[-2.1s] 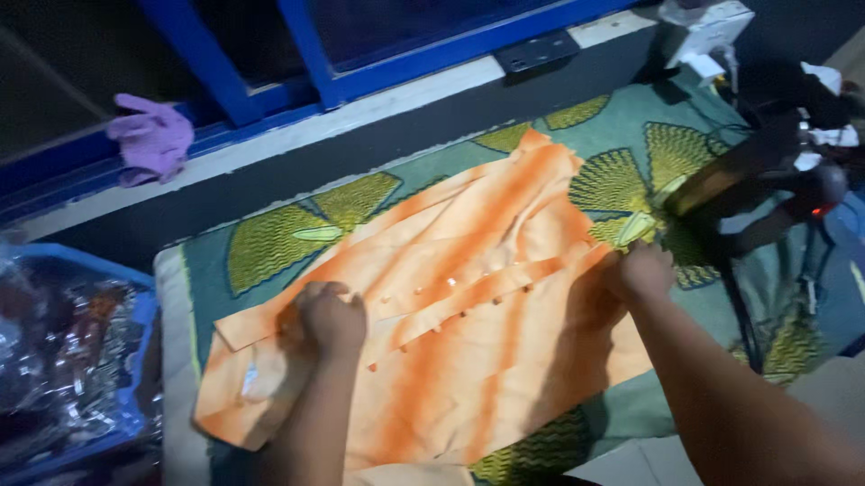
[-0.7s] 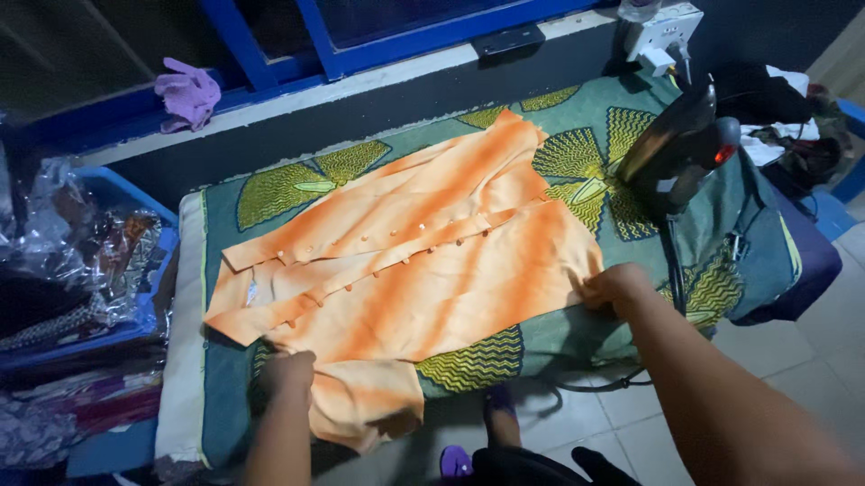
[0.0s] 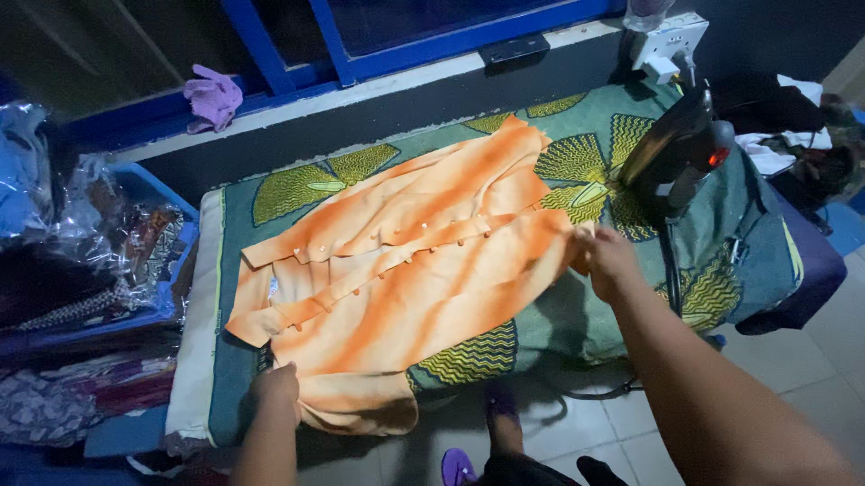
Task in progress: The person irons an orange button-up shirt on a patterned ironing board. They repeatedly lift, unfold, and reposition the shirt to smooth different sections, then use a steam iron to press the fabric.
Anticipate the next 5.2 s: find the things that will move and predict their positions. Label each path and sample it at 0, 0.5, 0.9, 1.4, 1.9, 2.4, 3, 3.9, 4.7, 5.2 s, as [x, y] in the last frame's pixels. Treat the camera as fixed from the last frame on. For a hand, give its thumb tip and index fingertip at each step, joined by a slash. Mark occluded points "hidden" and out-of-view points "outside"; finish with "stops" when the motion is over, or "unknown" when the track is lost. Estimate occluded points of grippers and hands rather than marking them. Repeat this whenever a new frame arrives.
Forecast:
left hand: [296, 361]/[292, 361] [295, 374]/[297, 371] [295, 374]/[295, 376] [295, 355]/[282, 365] [287, 369]/[269, 389] [280, 377]/[274, 379] [292, 366]/[278, 371] [275, 363]/[264, 364] [304, 310]/[296, 313] [283, 273]/[290, 273]
right hand: [573, 231]/[569, 228] [552, 243]/[562, 247] [560, 243]/[564, 247] [594, 245]/[594, 237] [615, 274]/[617, 268] [484, 275]/[506, 262] [613, 271]/[627, 267] [581, 266]/[592, 259] [561, 231]/[573, 228] [539, 207]/[559, 217]

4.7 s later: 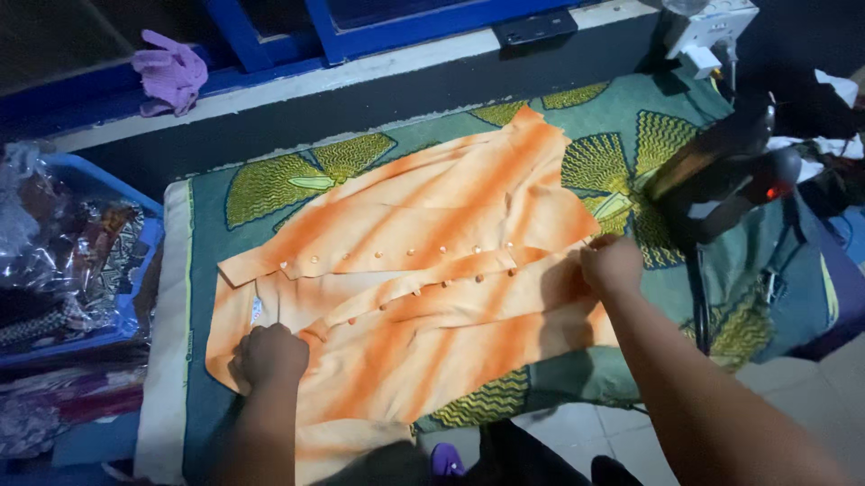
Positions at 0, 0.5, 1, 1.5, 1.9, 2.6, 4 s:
orange striped button-up shirt: [412, 290] [411, 292] [405, 286] [409, 267] [403, 264] [380, 231] [409, 272]
left hand: [292, 338]/[283, 340] [267, 288]/[275, 287] [288, 262]/[288, 263] [266, 250]/[268, 254] [273, 210]/[270, 219] [315, 166]/[285, 148] [272, 203]/[267, 204]
right hand: [579, 256]/[591, 251] [554, 221]/[574, 232] [531, 148]/[525, 157] [543, 178]/[547, 168] [486, 134]/[490, 136] [340, 83]/[335, 78] [539, 183]/[554, 182]

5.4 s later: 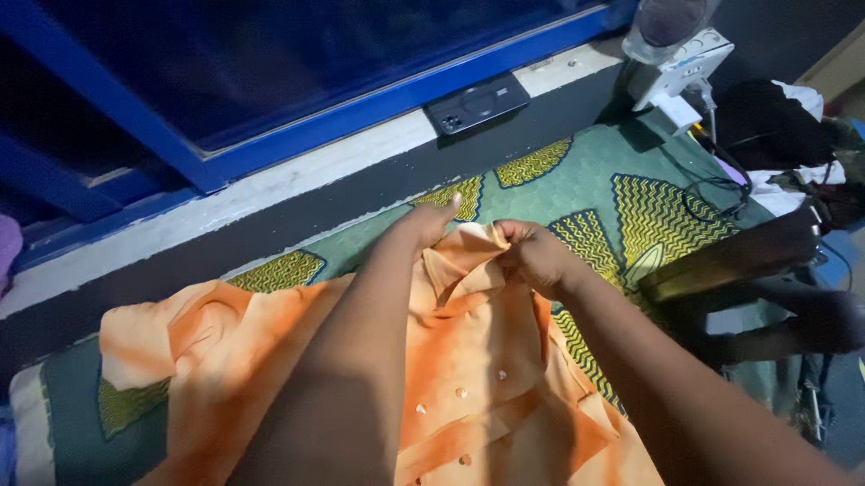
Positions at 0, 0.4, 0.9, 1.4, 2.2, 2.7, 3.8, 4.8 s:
orange striped button-up shirt: [406, 392] [407, 381] [406, 379] [407, 378] [409, 370] stops
left hand: [460, 199]/[446, 221] [470, 210]/[461, 235] [449, 182]/[444, 166] [417, 223]/[419, 206] [426, 217]/[421, 213] [435, 213]/[429, 212] [476, 194]/[473, 191] [443, 160]/[442, 156]
right hand: [501, 265]/[488, 252] [501, 268]/[490, 257] [492, 233]/[500, 230] [471, 239]/[476, 234] [465, 207]/[467, 181] [467, 202]/[468, 191] [487, 177]/[488, 157] [530, 323]/[537, 318]

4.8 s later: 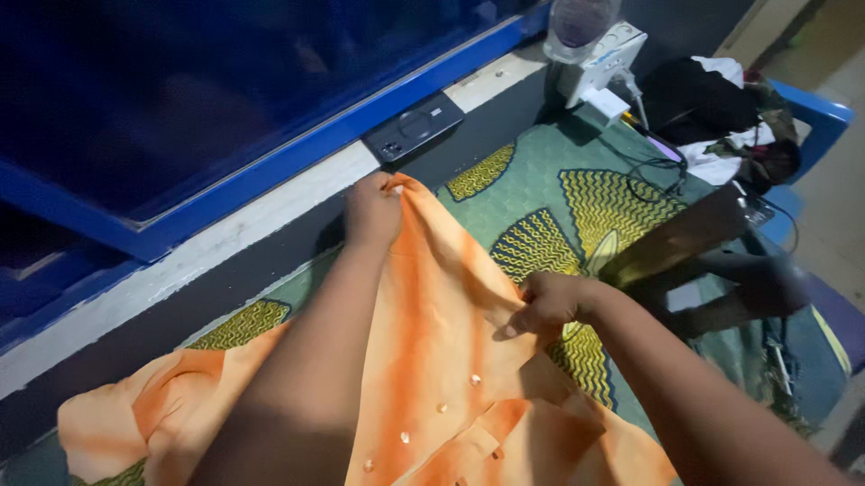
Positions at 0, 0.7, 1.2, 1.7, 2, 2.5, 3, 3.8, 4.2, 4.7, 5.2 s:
orange striped button-up shirt: [399, 402] [406, 399] [407, 397] [412, 391] [413, 389] [399, 410] [394, 477] outside outside [399, 473] [384, 462]
left hand: [398, 190]/[397, 186] [411, 192]/[416, 182] [399, 191]/[400, 186] [406, 180]/[408, 177] [407, 181]/[407, 178] [364, 263]/[360, 258] outside outside outside outside outside
right hand: [509, 335]/[517, 328] [560, 357]/[553, 351] [538, 318]/[548, 310] [552, 329]/[558, 326] [548, 332]/[550, 317] [538, 312]/[551, 303] [545, 329]/[560, 313] [428, 479]/[418, 437] [439, 430]/[431, 411] [320, 432]/[315, 416] [206, 406]/[197, 400]

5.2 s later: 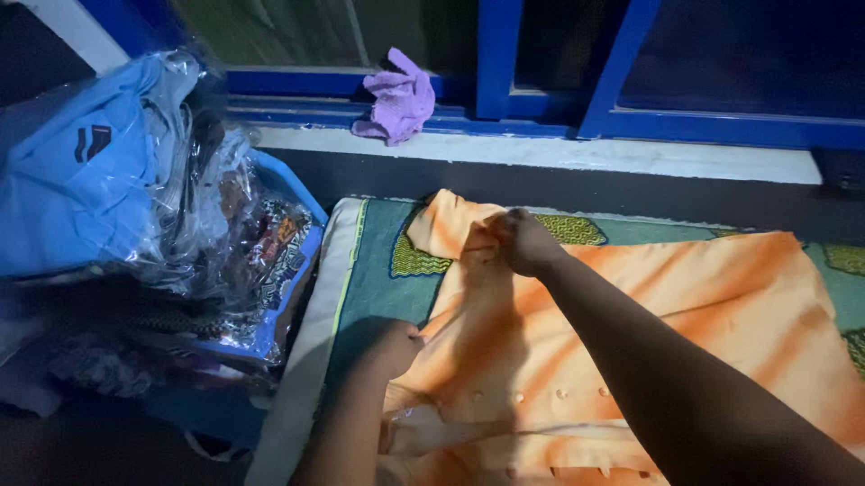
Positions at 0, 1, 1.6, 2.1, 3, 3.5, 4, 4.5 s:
orange striped button-up shirt: [595, 394] [589, 404] [596, 432] [592, 450] [585, 456] [579, 449] [586, 459] [589, 454]
left hand: [422, 342]/[415, 342] [396, 344]/[380, 339] [488, 346]/[469, 331] [435, 442]/[386, 442] [388, 483]/outside outside/[366, 485] outside/[361, 471] outside/[412, 483]
right hand: [502, 244]/[496, 236] [595, 293]/[597, 279] outside outside outside outside outside outside

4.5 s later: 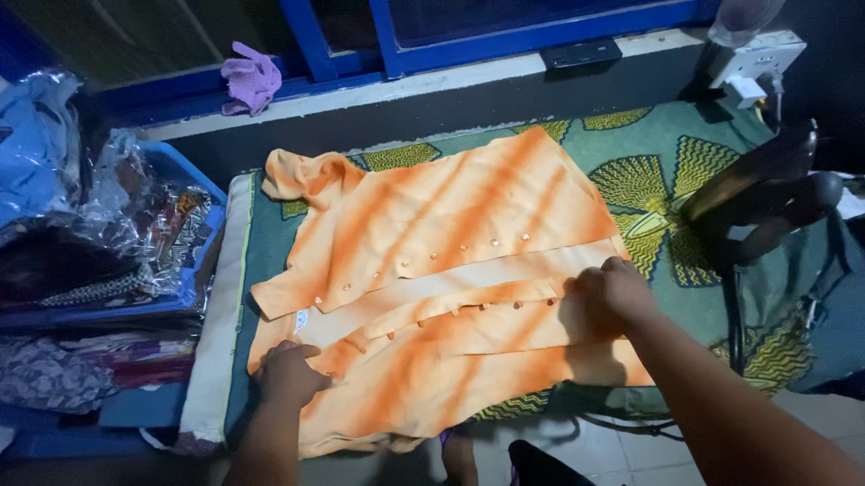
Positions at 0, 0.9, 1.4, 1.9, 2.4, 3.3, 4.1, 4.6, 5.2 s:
left hand: [324, 379]/[314, 356] [293, 336]/[285, 335] [275, 342]/[269, 333] [283, 335]/[247, 351] [311, 379]/[311, 377] [311, 381]/[308, 374] [301, 381]/[296, 374] [312, 394]/[307, 377] [290, 385]/[284, 385]
right hand: [591, 292]/[585, 283] [652, 300]/[643, 299] [621, 294]/[614, 292] [653, 297]/[665, 298] [663, 320]/[666, 319] [663, 313]/[679, 313] [676, 340]/[671, 334] [642, 316]/[648, 309] [620, 352]/[628, 348]

